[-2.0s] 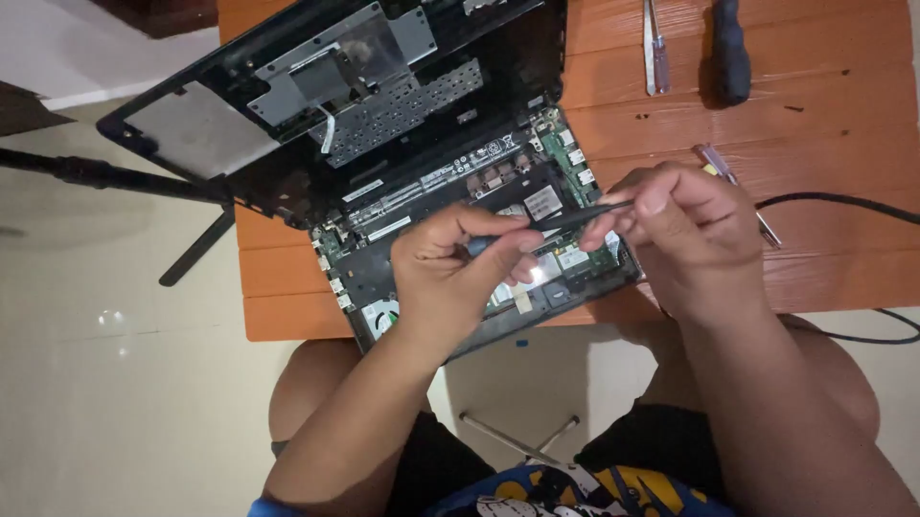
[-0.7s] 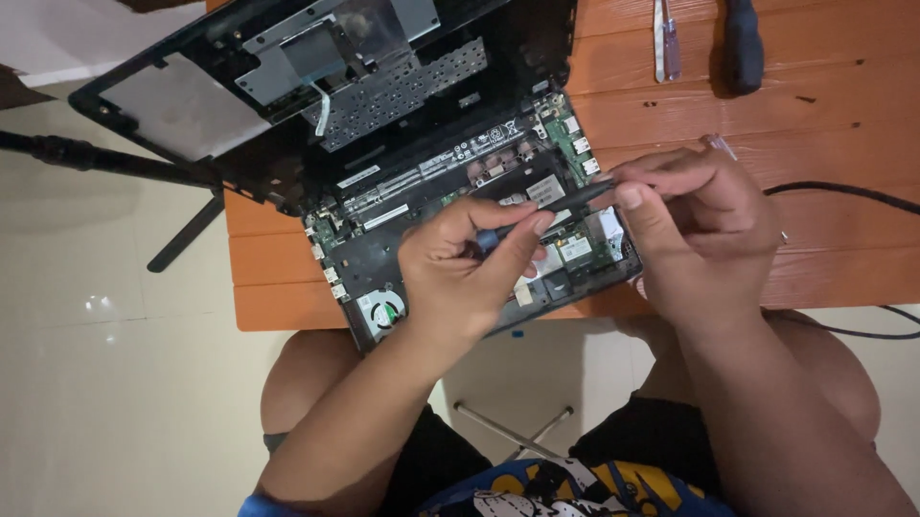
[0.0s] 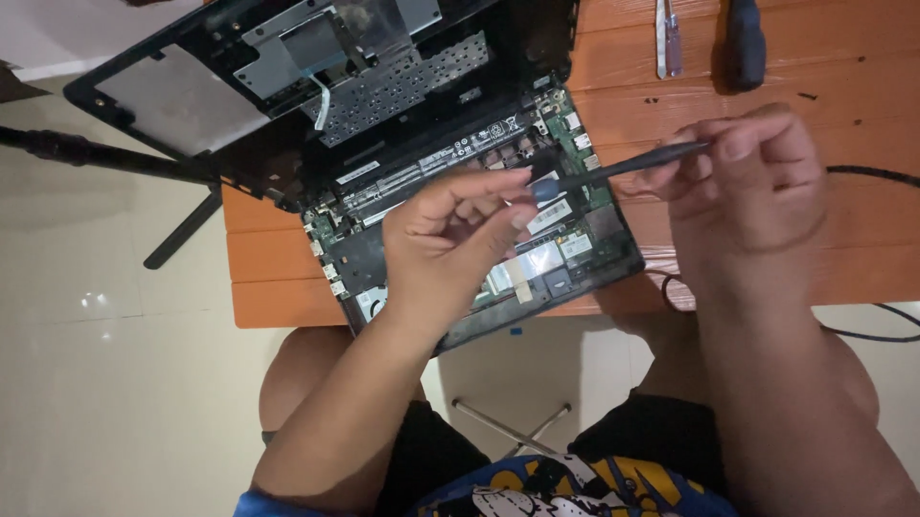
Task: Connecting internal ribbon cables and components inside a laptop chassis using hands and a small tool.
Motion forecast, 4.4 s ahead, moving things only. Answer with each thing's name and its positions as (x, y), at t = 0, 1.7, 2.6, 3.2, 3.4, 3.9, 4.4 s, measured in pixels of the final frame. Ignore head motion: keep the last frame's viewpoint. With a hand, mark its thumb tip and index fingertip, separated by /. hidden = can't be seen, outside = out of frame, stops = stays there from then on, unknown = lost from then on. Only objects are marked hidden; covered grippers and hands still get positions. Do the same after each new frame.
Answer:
black precision screwdriver with blue cap: (625, 167) hidden hidden (633, 198) (640, 200) stops
left hand: (527, 213)/(521, 178) (625, 269)/(625, 236) (615, 253)/(619, 233) (645, 210)/(646, 190) (650, 211)/(654, 191) stops
right hand: (727, 140)/(722, 150) (756, 130)/(746, 167) (745, 140)/(732, 184) (634, 218)/(665, 237) (636, 217)/(670, 238) stops

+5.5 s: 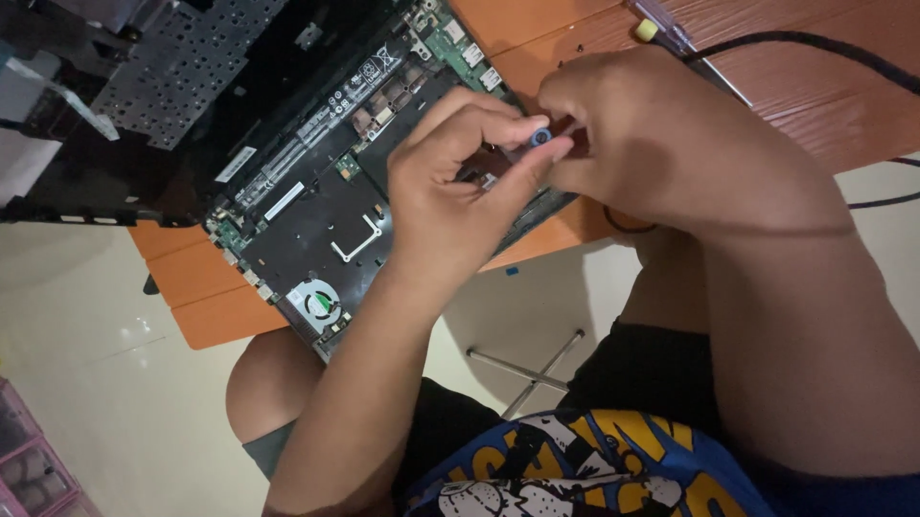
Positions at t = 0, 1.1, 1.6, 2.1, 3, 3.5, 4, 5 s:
left hand: (562, 145)/(540, 135) (551, 146)/(528, 127) (545, 152)/(549, 153) (548, 161)/(540, 171) (550, 148)/(517, 166) (569, 170)/(546, 137) (550, 157)/(549, 154) (566, 168)/(544, 144)
right hand: (540, 154)/(594, 153) (548, 161)/(541, 153) (549, 145)/(543, 137) (540, 152)/(554, 149) (541, 144)/(552, 144) (544, 144)/(560, 148) (546, 130)/(559, 141) (537, 135)/(566, 134)

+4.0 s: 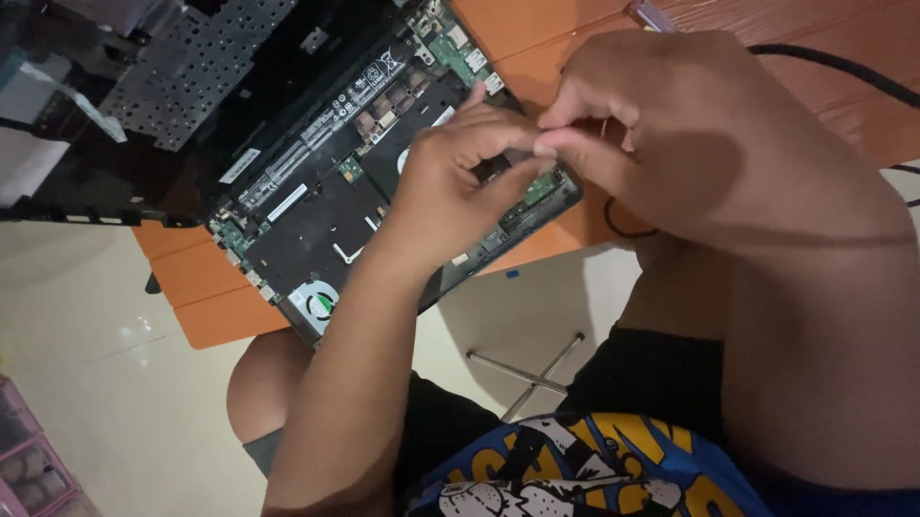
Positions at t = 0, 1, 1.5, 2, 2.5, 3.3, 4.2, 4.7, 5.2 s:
left hand: (551, 160)/(550, 158) (567, 171)/(546, 148) (556, 153)/(526, 173) (543, 158)/(541, 163) (543, 158)/(554, 142) (547, 163)/(548, 173) (555, 147)/(514, 178) (556, 155)/(528, 162) (558, 157)/(528, 166)
right hand: (547, 133)/(561, 144) (539, 139)/(567, 137) (524, 148)/(575, 165) (530, 142)/(568, 153) (533, 133)/(567, 135) (532, 156)/(570, 159) (522, 149)/(584, 179) (520, 151)/(580, 173) (516, 151)/(595, 180)

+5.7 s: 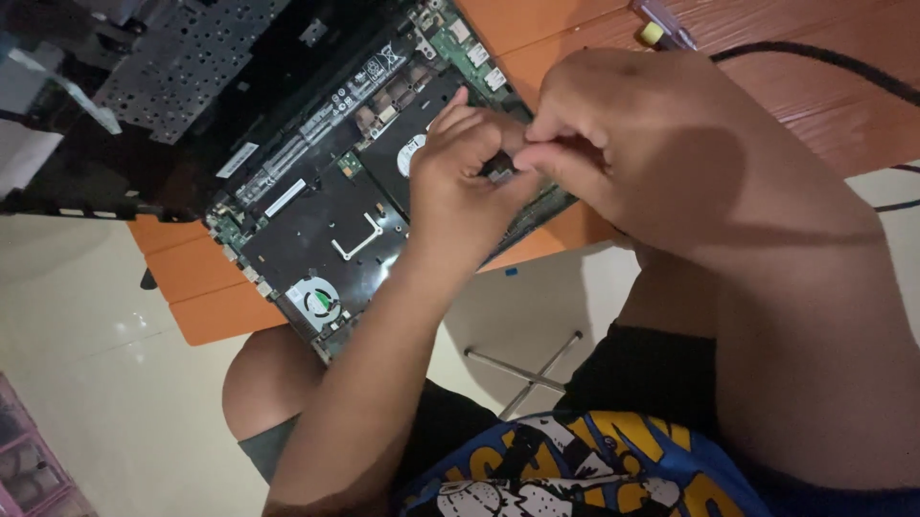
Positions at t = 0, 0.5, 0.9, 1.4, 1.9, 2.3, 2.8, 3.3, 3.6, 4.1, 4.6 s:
black precision screwdriver with blue cap: hidden hidden hidden hidden (489, 81) (381, 134) (386, 152) (382, 147) (386, 149) (384, 152) (416, 169)
left hand: (550, 151)/(520, 167) (553, 151)/(515, 173) (539, 152)/(558, 149) (546, 158)/(557, 154) (397, 188)/(383, 139) (386, 149)/(401, 140) (383, 155)/(404, 169) (384, 154)/(392, 178) (390, 157)/(398, 177) (396, 165)/(376, 164) (408, 194)/(403, 169)
right hand: (526, 152)/(562, 149) (535, 139)/(568, 157) (541, 141)/(563, 149) (534, 147)/(557, 151) (524, 73)/(549, 71) (442, 157)/(450, 148) (546, 176)/(565, 180) (534, 165)/(560, 172) (520, 162)/(551, 169) (523, 110)/(534, 111) (443, 172)/(439, 139)

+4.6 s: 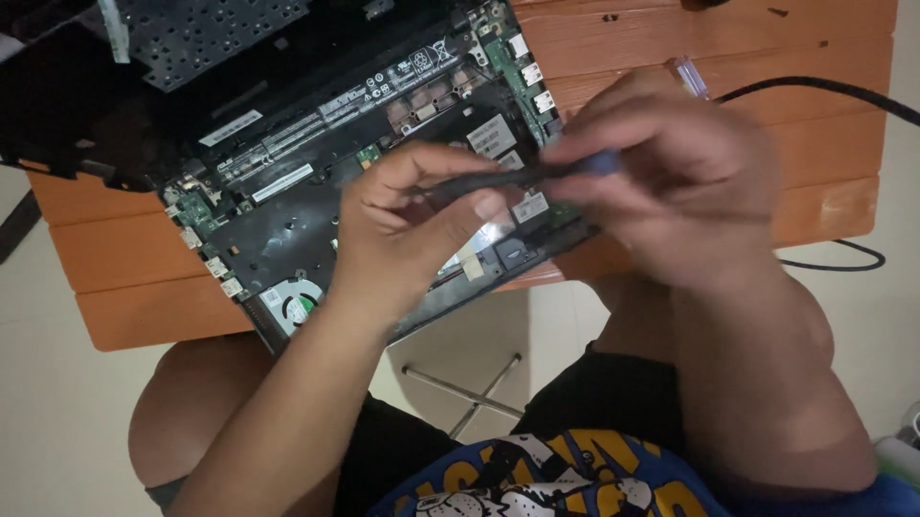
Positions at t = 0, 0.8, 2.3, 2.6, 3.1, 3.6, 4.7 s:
black precision screwdriver with blue cap: (517, 177) (593, 170) (729, 198) (725, 194) (724, 199) hidden outside
left hand: (499, 202)/(496, 174) (486, 216)/(474, 182) (617, 187)/(597, 203) (620, 192)/(603, 181) (618, 190)/(586, 204) (472, 197)/(444, 121) (419, 199)/(392, 149)
right hand: (551, 185)/(561, 150) (609, 160)/(613, 152) (619, 193)/(638, 179) (619, 189)/(641, 180) (614, 194)/(642, 188) outside outside

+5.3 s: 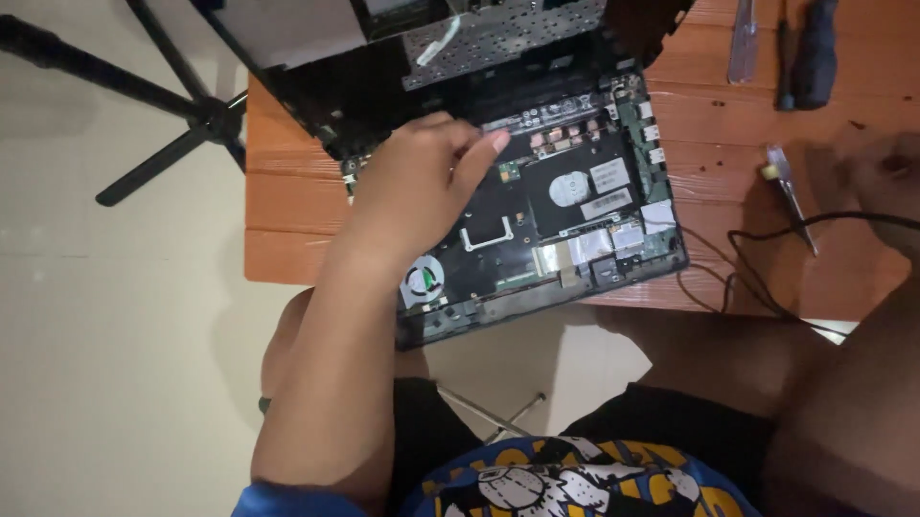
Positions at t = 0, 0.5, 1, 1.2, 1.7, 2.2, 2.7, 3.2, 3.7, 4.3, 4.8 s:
clear purple-handled screwdriver: (791, 194) (789, 192) (815, 148) (823, 167) (830, 130) (819, 68) (718, 126) (599, 195) (587, 181) (604, 179) (596, 178)
black precision screwdriver with yellow cap: (788, 204) (788, 204) (788, 204) (769, 204) (810, 146) (682, 68) (681, 77) stops
left hand: (496, 137)/(476, 177) (496, 163)/(488, 176) (496, 168)/(488, 178) (496, 169)/(487, 176) (504, 171)/(486, 173) (499, 183)/(481, 171) (468, 163)/(480, 174) (462, 175)/(481, 165) (472, 164)/(495, 149) (475, 163)/(500, 158) (468, 163)/(497, 165)
right hand: (847, 148)/(870, 176) (783, 168)/(800, 180) (791, 150)/(801, 164) (780, 197)/(802, 191) (795, 146)/(807, 143) (721, 98)/(687, 79) (773, 219)/(811, 176) (633, 182)/(612, 188) (602, 180)/(584, 168) (625, 163)/(611, 169) (619, 155)/(596, 171)

